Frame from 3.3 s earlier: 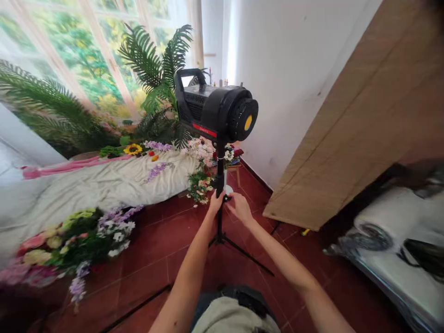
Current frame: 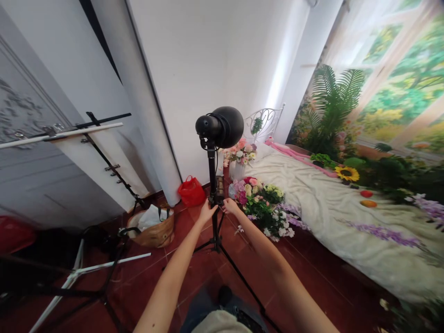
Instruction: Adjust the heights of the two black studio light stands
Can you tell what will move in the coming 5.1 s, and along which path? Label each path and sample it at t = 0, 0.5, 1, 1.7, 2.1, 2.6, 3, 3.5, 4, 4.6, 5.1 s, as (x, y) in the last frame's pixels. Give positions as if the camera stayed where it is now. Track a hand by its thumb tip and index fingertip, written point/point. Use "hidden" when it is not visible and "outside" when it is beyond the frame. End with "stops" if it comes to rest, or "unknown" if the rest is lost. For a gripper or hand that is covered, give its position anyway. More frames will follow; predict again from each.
black light stand with round lamp: (212, 180) (214, 179) (215, 181) (214, 181) (214, 179) (215, 180) (215, 179) (214, 180) (215, 180) (216, 140) (215, 138)

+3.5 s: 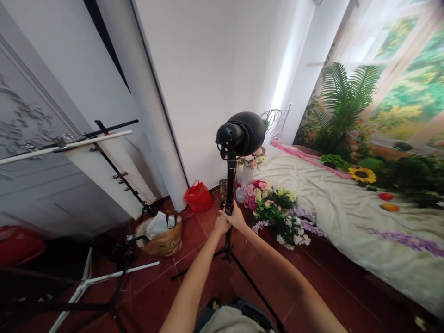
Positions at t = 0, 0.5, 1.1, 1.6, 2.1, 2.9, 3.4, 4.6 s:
black light stand with round lamp: (230, 188) (230, 188) (233, 146) (233, 144) (232, 151) (232, 150) (232, 155) (230, 156)
left hand: (231, 220)/(232, 214) (230, 220)/(229, 209) (234, 217)/(229, 211) (236, 208)/(234, 209) stops
right hand: (223, 211)/(226, 204) (223, 205)/(225, 204) (221, 169)/(225, 170) (218, 165)/(225, 167) (219, 171)/(226, 171) (221, 171)/(227, 167) (234, 203)/(230, 192) (233, 206)/(233, 204)

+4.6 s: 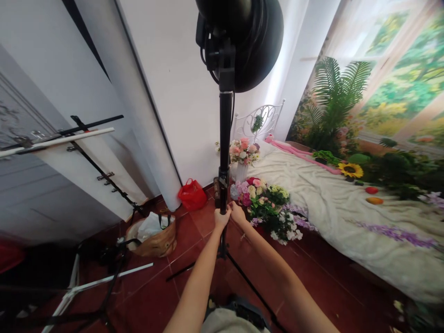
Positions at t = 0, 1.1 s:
right hand: (228, 208)/(228, 206) (236, 201)/(230, 206)

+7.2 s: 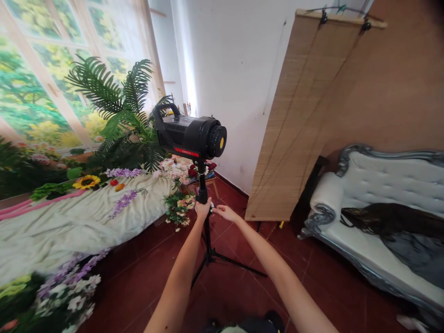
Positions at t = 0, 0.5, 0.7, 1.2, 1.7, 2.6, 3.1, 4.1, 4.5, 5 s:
black light stand with boxy LED light: (202, 181) (203, 183) (203, 182) (202, 182) (202, 178) (201, 156) stops
right hand: (213, 211)/(216, 213) (221, 228)/(215, 224) (221, 224)/(217, 218) unknown

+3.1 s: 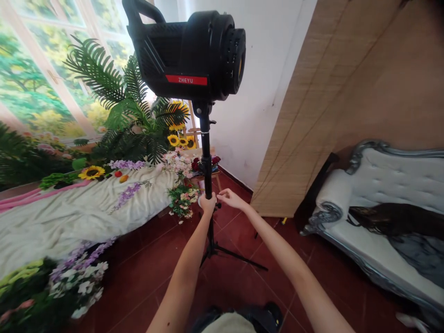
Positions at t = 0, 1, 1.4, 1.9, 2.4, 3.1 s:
right hand: (217, 197)/(220, 195) (219, 203)/(221, 210) (220, 204)/(219, 208) (219, 209)/(219, 206) (217, 206)/(221, 207) (220, 205)/(219, 209)

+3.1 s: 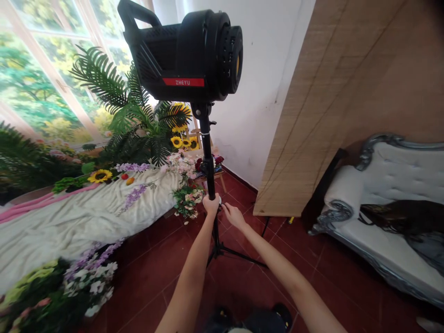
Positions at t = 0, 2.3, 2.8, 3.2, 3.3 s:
black light stand with boxy LED light: (207, 154) (211, 174) (211, 174) (211, 174) hidden
right hand: (223, 206)/(223, 211) outside unknown

